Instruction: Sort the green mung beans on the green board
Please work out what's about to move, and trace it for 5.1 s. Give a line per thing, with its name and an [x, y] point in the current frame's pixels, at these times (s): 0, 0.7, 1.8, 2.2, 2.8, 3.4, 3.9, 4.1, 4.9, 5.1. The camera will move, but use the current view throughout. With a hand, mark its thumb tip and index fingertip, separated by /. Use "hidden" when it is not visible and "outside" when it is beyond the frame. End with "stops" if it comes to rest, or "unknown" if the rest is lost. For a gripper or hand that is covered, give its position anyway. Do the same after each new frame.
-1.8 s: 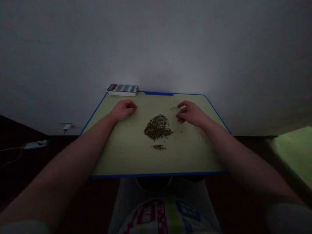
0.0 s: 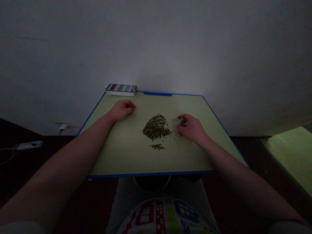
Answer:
clear plastic scraper: [177, 124] [175, 130] [170, 129] [171, 129] [184, 127] [177, 115] [171, 117] [185, 126] [168, 116] [168, 116]
right hand: [180, 126]/[177, 119] [178, 126]/[175, 125] [174, 129]/[168, 128] [174, 127]/[169, 126] [186, 124]/[181, 123] [178, 117]/[174, 107] [174, 118]/[170, 113] [187, 126]/[182, 120] [171, 117]/[166, 111] [173, 117]/[168, 111]

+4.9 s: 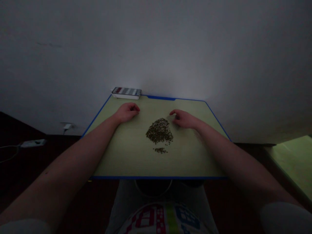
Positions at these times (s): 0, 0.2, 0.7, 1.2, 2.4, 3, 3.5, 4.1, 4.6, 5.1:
clear plastic scraper: [171, 120] [171, 120] [179, 140] [176, 141] [172, 148] [173, 149] [169, 150] [173, 156] [172, 155] [171, 152]
right hand: [174, 121]/[169, 115] [176, 121]/[172, 115] [185, 142]/[179, 137] [182, 142]/[175, 138] [179, 147]/[170, 144] [181, 149]/[172, 145] [176, 148]/[167, 147] [180, 154]/[171, 152] [180, 155]/[171, 149] [178, 152]/[171, 147]

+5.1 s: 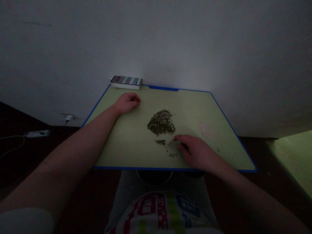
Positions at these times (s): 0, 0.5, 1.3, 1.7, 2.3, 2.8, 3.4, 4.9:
clear plastic scraper: [173, 145] [172, 143] [167, 151] [161, 159] [158, 156] [165, 164] [163, 150] [176, 142]
right hand: [180, 145]/[173, 140] [178, 144]/[172, 138] [174, 151]/[166, 144] [169, 162]/[161, 153] [167, 156]/[158, 150] [175, 173]/[168, 169] [169, 162]/[162, 155] [180, 152]/[175, 146]

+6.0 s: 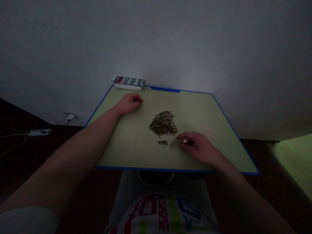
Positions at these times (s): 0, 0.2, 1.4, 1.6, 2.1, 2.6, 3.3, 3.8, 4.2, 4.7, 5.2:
clear plastic scraper: [176, 144] [173, 146] [174, 143] [177, 143] [180, 139] [191, 136] [171, 138] [171, 137] [171, 141] [173, 145] [173, 143]
right hand: [182, 143]/[176, 139] [180, 148]/[174, 143] [180, 147]/[175, 140] [183, 147]/[179, 141] [186, 141]/[183, 136] [196, 139]/[193, 134] [177, 139]/[172, 135] [178, 137]/[172, 133] [179, 142]/[172, 138] [180, 145]/[175, 142] [180, 145]/[175, 140]

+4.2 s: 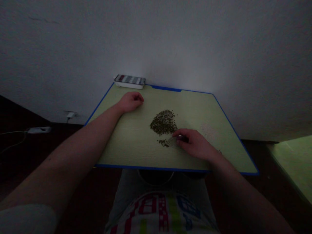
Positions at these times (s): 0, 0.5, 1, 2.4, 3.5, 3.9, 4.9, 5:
clear plastic scraper: [172, 140] [174, 144] [174, 143] [172, 142] [168, 141] [165, 140] [162, 135] [160, 138]
right hand: [179, 142]/[172, 138] [181, 145]/[176, 141] [181, 145]/[176, 140] [179, 144]/[175, 140] [175, 143]/[170, 139] [172, 142]/[166, 137] [168, 136]/[163, 133] [166, 137]/[162, 134]

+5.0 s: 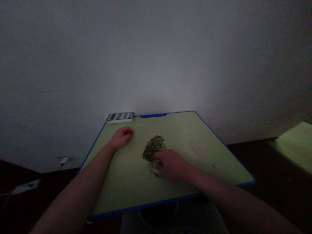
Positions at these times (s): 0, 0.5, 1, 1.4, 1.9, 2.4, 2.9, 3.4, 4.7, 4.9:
clear plastic scraper: [154, 166] [153, 175] [156, 186] [158, 191] [148, 185] [154, 195] [170, 167] [168, 164] [167, 162] [167, 164]
small cluster of green mung beans: [157, 174] [156, 182] [160, 195] [153, 201] [149, 201] hidden hidden hidden hidden hidden
right hand: [159, 163]/[155, 161] [158, 172]/[155, 172] [164, 183]/[155, 181] [166, 190]/[159, 188] [157, 180]/[146, 180] [159, 189]/[148, 190] [178, 165]/[169, 164] [176, 162]/[169, 159] [174, 162]/[167, 158] [175, 164]/[168, 160]

